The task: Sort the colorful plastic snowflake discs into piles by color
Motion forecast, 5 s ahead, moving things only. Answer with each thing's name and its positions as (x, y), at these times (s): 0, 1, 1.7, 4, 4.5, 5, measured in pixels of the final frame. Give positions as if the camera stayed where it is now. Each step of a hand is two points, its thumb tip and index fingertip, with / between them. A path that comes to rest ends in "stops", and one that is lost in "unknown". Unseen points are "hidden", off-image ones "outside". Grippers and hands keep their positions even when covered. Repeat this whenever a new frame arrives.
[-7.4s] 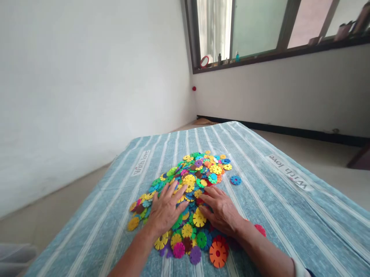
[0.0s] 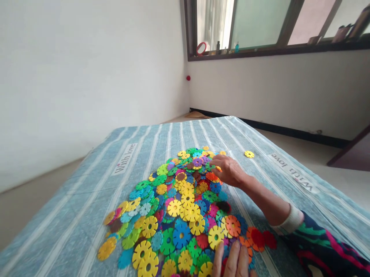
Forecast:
yellow snowflake disc: hidden (196, 189) (193, 186) (251, 154) stops
left hand: (247, 269)/(248, 258) (251, 276)/(251, 276) (255, 272)/(252, 265) (250, 273)/(252, 272) outside outside/(256, 273)
right hand: (213, 169)/(209, 170) (199, 191)/(196, 189) (194, 190)/(192, 187) (248, 157)/(251, 153) (195, 213)/(197, 211) (192, 220)/(190, 215)

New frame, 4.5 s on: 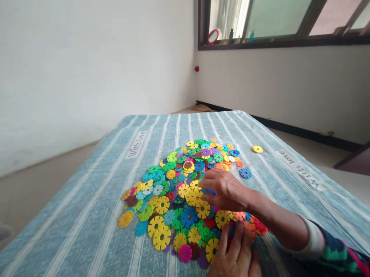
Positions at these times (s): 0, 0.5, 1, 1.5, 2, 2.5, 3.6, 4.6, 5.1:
yellow snowflake disc: (196, 187) (196, 189) (197, 185) (194, 186) (195, 186) (188, 181) (256, 149) (262, 153) (262, 153)
left hand: (253, 255)/(255, 254) (254, 257)/(256, 251) (256, 257)/(254, 247) (254, 255)/(254, 250) (253, 254)/(250, 250) (252, 257)/(252, 248) (250, 256)/(251, 257) outside/(256, 258) outside/(258, 257)
right hand: (203, 196)/(204, 194) (199, 202)/(198, 197) (200, 189)/(194, 186) (199, 191)/(191, 189) (202, 189)/(190, 190) (193, 183)/(192, 187) (256, 145)/(258, 149) (237, 212)/(234, 210) (246, 211)/(237, 208)

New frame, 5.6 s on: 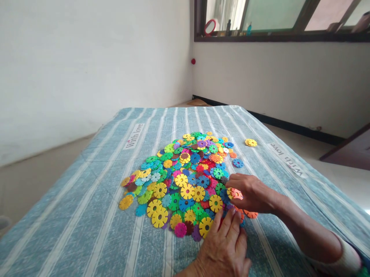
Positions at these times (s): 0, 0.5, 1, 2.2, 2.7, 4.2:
yellow snowflake disc: (216, 203) (216, 203) (216, 205) (250, 142) stops
left hand: (251, 258)/(243, 231) (255, 265)/(249, 251) (253, 263)/(250, 254) (248, 245)/(250, 238) (255, 264)/(248, 253) (251, 259)/(250, 253)
right hand: (235, 197)/(233, 197) (220, 205)/(219, 207) (217, 212)/(216, 207) (250, 143)/(251, 139) (248, 143)/(253, 138) (235, 189)/(228, 181)

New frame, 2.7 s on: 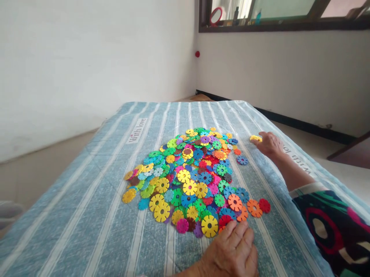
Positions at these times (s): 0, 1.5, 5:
blue snowflake disc: (242, 160) (242, 160) (250, 157)
left hand: (258, 261)/(251, 250) (254, 257)/(252, 250) (244, 240)/(245, 239)
right hand: (253, 139)/(258, 135) (239, 186)/(232, 177) (249, 159)/(245, 158)

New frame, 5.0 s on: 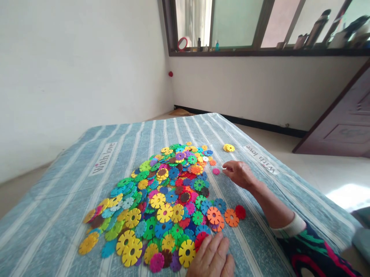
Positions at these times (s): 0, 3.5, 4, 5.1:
blue snowflake disc: (225, 168) (239, 165) stops
left hand: (227, 262)/(229, 260) (246, 262)/(251, 261) outside/(255, 266) (234, 241)/(233, 224)
right hand: (225, 170)/(223, 170) (216, 161)/(215, 165) (228, 175)/(226, 181) (226, 181)/(222, 183)

